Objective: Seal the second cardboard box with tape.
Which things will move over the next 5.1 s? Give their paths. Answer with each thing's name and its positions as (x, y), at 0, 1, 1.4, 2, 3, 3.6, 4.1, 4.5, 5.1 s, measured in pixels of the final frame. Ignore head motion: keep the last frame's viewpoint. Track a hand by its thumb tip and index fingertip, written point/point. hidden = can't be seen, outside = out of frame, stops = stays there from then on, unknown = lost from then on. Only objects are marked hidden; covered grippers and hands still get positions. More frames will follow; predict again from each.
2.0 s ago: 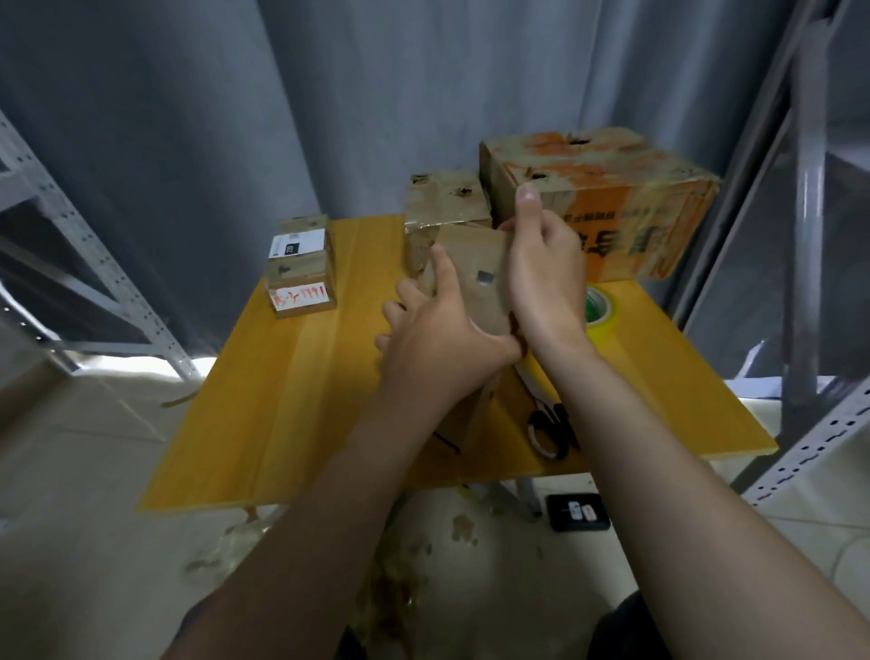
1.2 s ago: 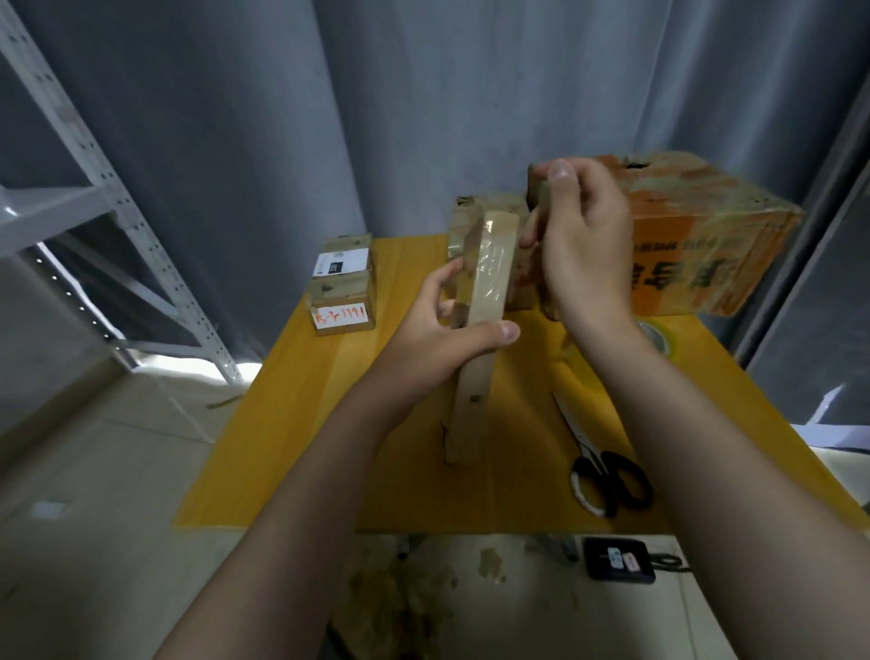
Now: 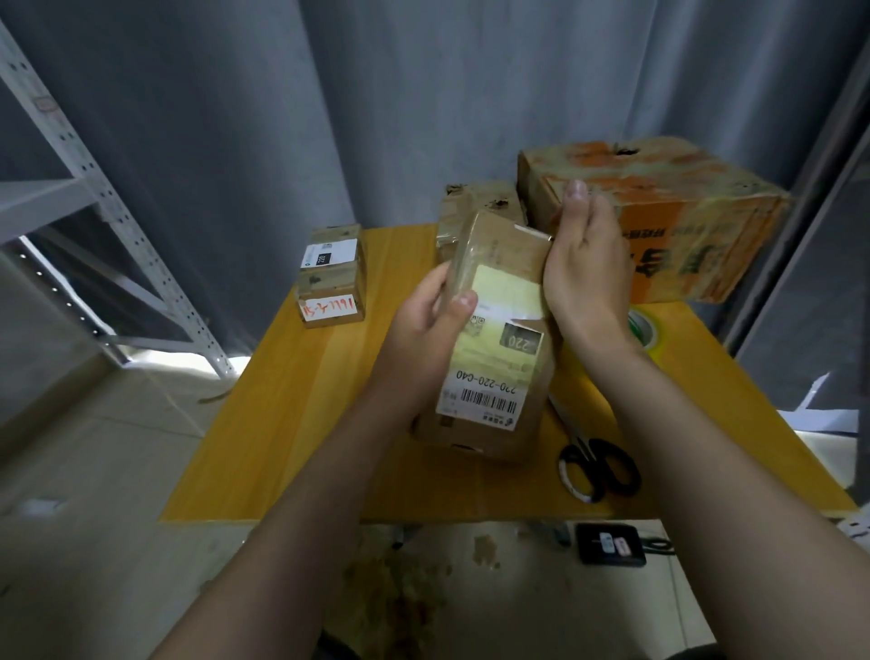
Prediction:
flat brown cardboard box: (489, 337) (476, 337) (483, 339) (470, 334) (495, 350) (419, 316) (402, 425) (407, 428) (308, 552)
yellowish packing tape roll: (639, 333) (639, 333) (639, 333) (639, 333) (639, 333) (639, 333) (639, 333) (583, 320) (506, 301)
left hand: (464, 295)/(477, 276) (525, 332)/(426, 256) (545, 348)/(441, 245) (463, 311)/(457, 274) (469, 359)/(465, 255) (390, 310)/(391, 287) (369, 373)/(355, 367) (388, 373)/(370, 350) (500, 346)/(482, 311)
right hand: (583, 186)/(556, 223) (497, 203)/(507, 226) (543, 175)/(511, 213) (521, 182)/(501, 205) (588, 188)/(549, 249) (459, 286)/(464, 303) (467, 361)/(456, 363) (564, 342)/(567, 279) (483, 297)/(509, 202)

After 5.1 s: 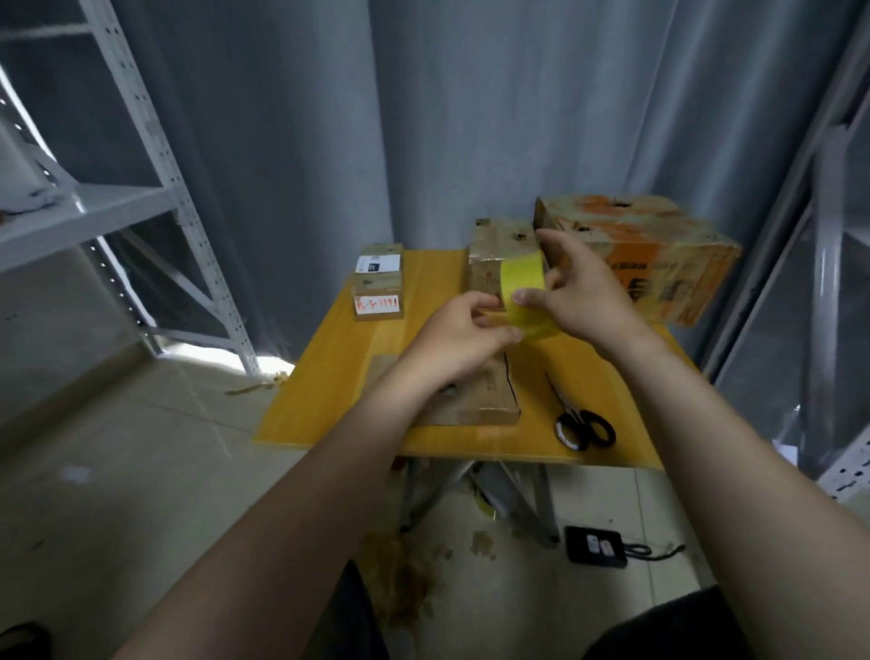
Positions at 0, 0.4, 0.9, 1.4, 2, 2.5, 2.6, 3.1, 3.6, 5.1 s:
flat brown cardboard box: (449, 395) (449, 395) (449, 395) (449, 395) (449, 395) (449, 395) (449, 395) (429, 392) (437, 414) (441, 420)
yellowish packing tape roll: (527, 295) (488, 314) (484, 383) (472, 468) (459, 515) (446, 498) (447, 499) (450, 507) (450, 544) (451, 538)
left hand: (521, 325)/(508, 303) (520, 321)/(503, 309) (504, 326)/(491, 351) (482, 390)/(486, 432) (464, 435)/(460, 448) (461, 424)/(448, 438) (461, 426)/(449, 437) (461, 434)/(455, 447) (465, 469)/(462, 481) (460, 472)/(460, 477)
right hand: (511, 292)/(533, 230) (500, 263)/(498, 260) (501, 268)/(507, 286) (506, 274)/(501, 287) (463, 322)/(465, 334) (448, 339)/(455, 350) (446, 343)/(452, 353) (416, 369)/(424, 360) (418, 405)/(438, 370) (422, 436)/(447, 385)

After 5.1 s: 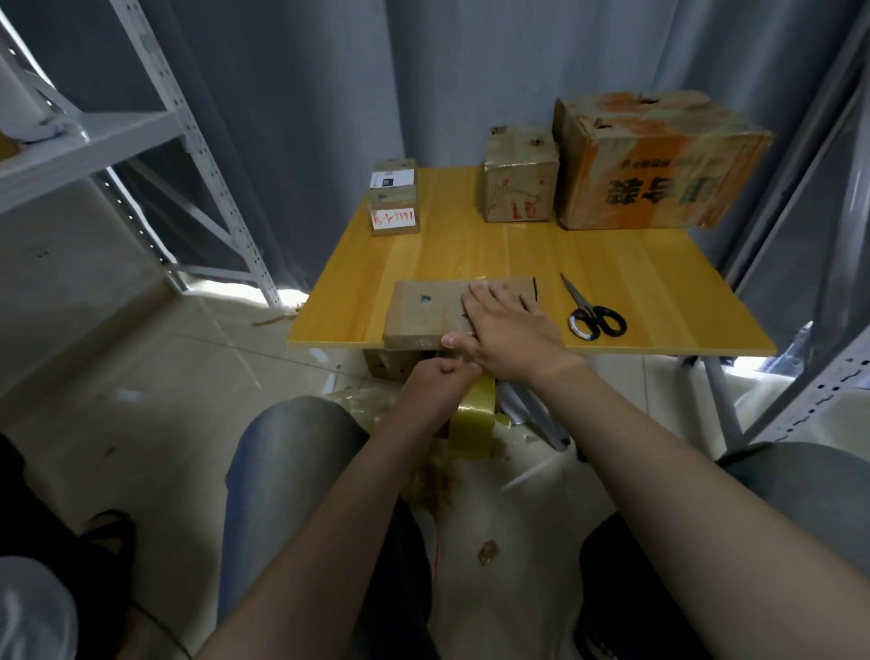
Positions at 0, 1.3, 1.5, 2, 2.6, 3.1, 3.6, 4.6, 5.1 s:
yellowish packing tape roll: (472, 416) (469, 442) (467, 441) (468, 443) (468, 443) (467, 444) (465, 465) (479, 480) (482, 476)
black-handled scissors: (587, 310) (522, 297) (556, 355) (537, 354) (532, 355) (530, 358) (549, 336) (601, 294) (601, 294)
left hand: (479, 359)/(479, 367) (477, 379)/(486, 399) (475, 375)/(482, 396) (476, 373)/(487, 396) (474, 372)/(486, 393) (473, 377)/(484, 396) (488, 412)/(484, 420) (504, 426)/(503, 433) (507, 423)/(510, 432)
right hand: (443, 331)/(465, 289) (532, 318)/(531, 328) (563, 385)/(560, 380) (543, 377)/(554, 371) (536, 369)/(545, 364) (536, 372)/(545, 367) (554, 355)/(564, 348) (421, 367)/(437, 284) (438, 365)/(417, 288)

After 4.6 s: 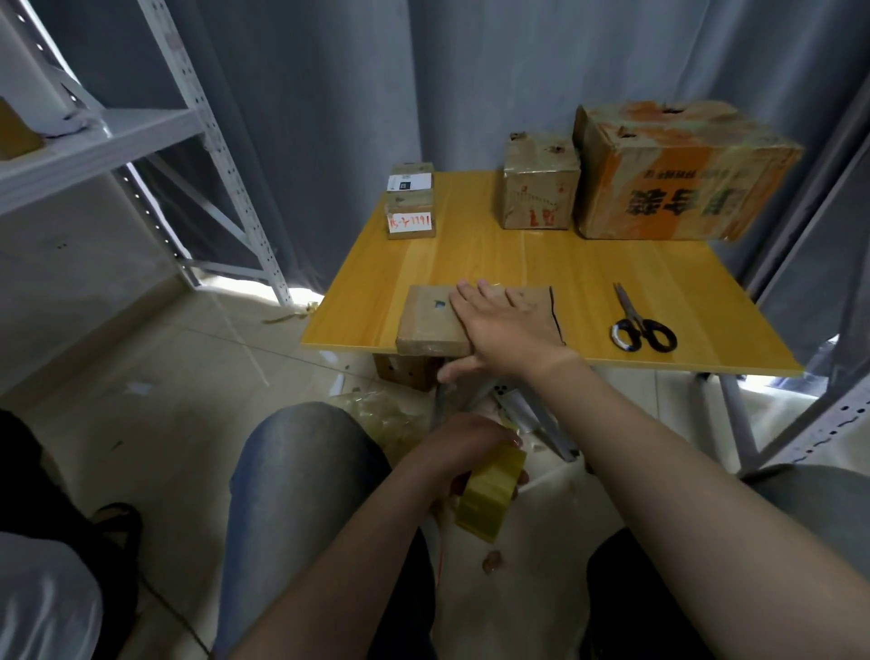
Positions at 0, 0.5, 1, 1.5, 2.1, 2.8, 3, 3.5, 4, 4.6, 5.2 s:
yellowish packing tape roll: (491, 491) (495, 488) (497, 465) (489, 406) (501, 426) (479, 423) (481, 413) (480, 413) (484, 420) (489, 421) (491, 415)
left hand: (518, 437)/(516, 444) (522, 435)/(524, 444) (517, 412)/(524, 415) (496, 352)/(505, 354) (521, 366)/(512, 364) (498, 351)/(493, 388) (498, 340)/(492, 373) (497, 341)/(486, 363) (506, 354)/(494, 378) (498, 360)/(493, 366) (502, 382)/(487, 372)
right hand: (435, 375)/(453, 290) (452, 372)/(434, 294) (456, 271)/(452, 266) (488, 338)/(493, 339) (499, 284)/(503, 291) (483, 255)/(486, 265) (488, 253)/(495, 268) (488, 270)/(499, 284) (464, 282)/(471, 291) (469, 273)/(475, 276) (488, 372)/(507, 403)

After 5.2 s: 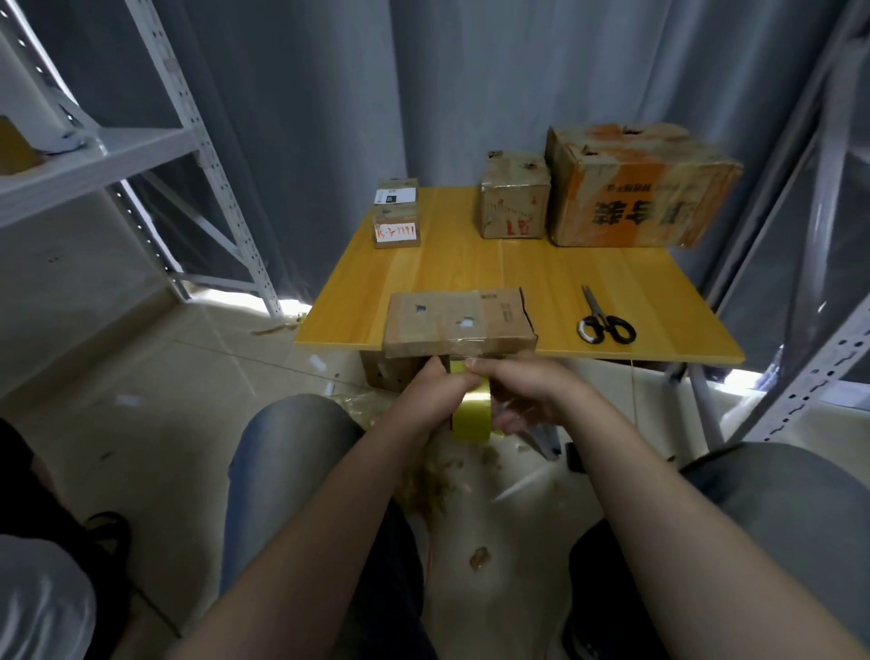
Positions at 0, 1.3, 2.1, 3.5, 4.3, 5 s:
flat brown cardboard box: (459, 321) (460, 259) (463, 214) (455, 175) (440, 169) (456, 171)
yellowish packing tape roll: (470, 403) (475, 287) (481, 284) (484, 309) (474, 267) (482, 247)
left hand: (479, 372)/(467, 365) (445, 259)/(443, 240) (441, 226)/(441, 194) (432, 170)/(421, 142) (410, 117)/(418, 132) (427, 236)/(427, 126)
right hand: (467, 364)/(485, 392) (476, 250)/(466, 269) (481, 244)/(469, 269) (477, 256)/(468, 294) (484, 230)/(464, 273) (482, 201)/(463, 233)

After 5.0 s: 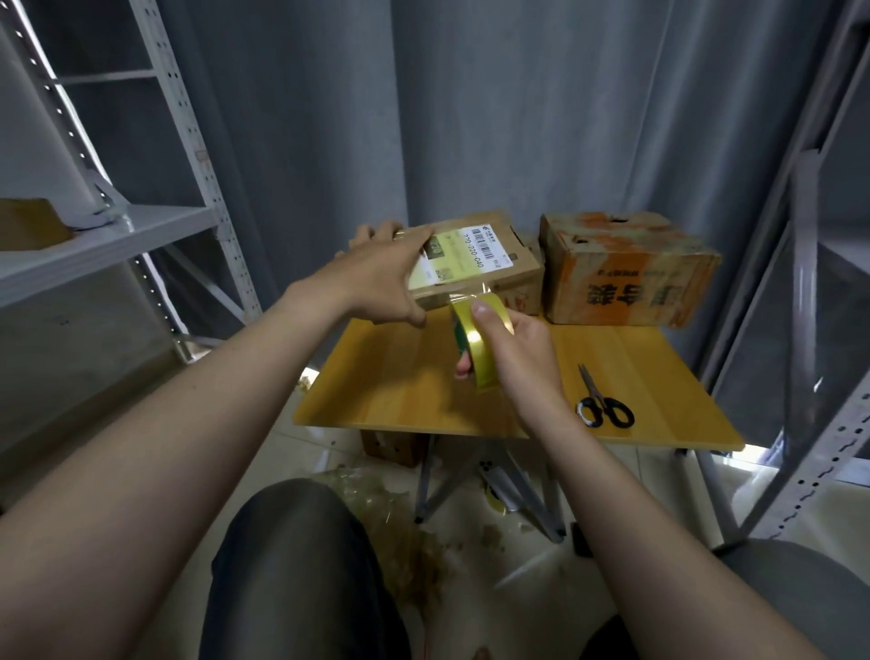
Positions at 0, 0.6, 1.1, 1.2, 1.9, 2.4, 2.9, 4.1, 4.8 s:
flat brown cardboard box: (455, 265) (440, 277) (449, 294) (452, 296) (453, 304) (437, 294) (442, 306) (443, 297) (437, 329)
yellowish packing tape roll: (480, 339) (479, 372) (468, 368) (468, 365) (477, 350) (471, 335) (476, 402) (467, 371) (469, 417)
left hand: (428, 324)/(430, 225) (419, 322)/(424, 266) (422, 332)/(440, 301) (423, 332)/(442, 312) (426, 292)/(436, 278) (415, 247)/(416, 253) (417, 258)/(417, 260) (427, 362)/(415, 263) (423, 366)/(413, 310)
right hand: (480, 298)/(461, 324) (477, 323)/(469, 353) (474, 316)/(462, 358) (472, 312)/(464, 354) (470, 304)/(453, 328) (477, 300)/(457, 329) (477, 344)/(465, 381) (464, 321)/(456, 346) (470, 368)/(456, 400)

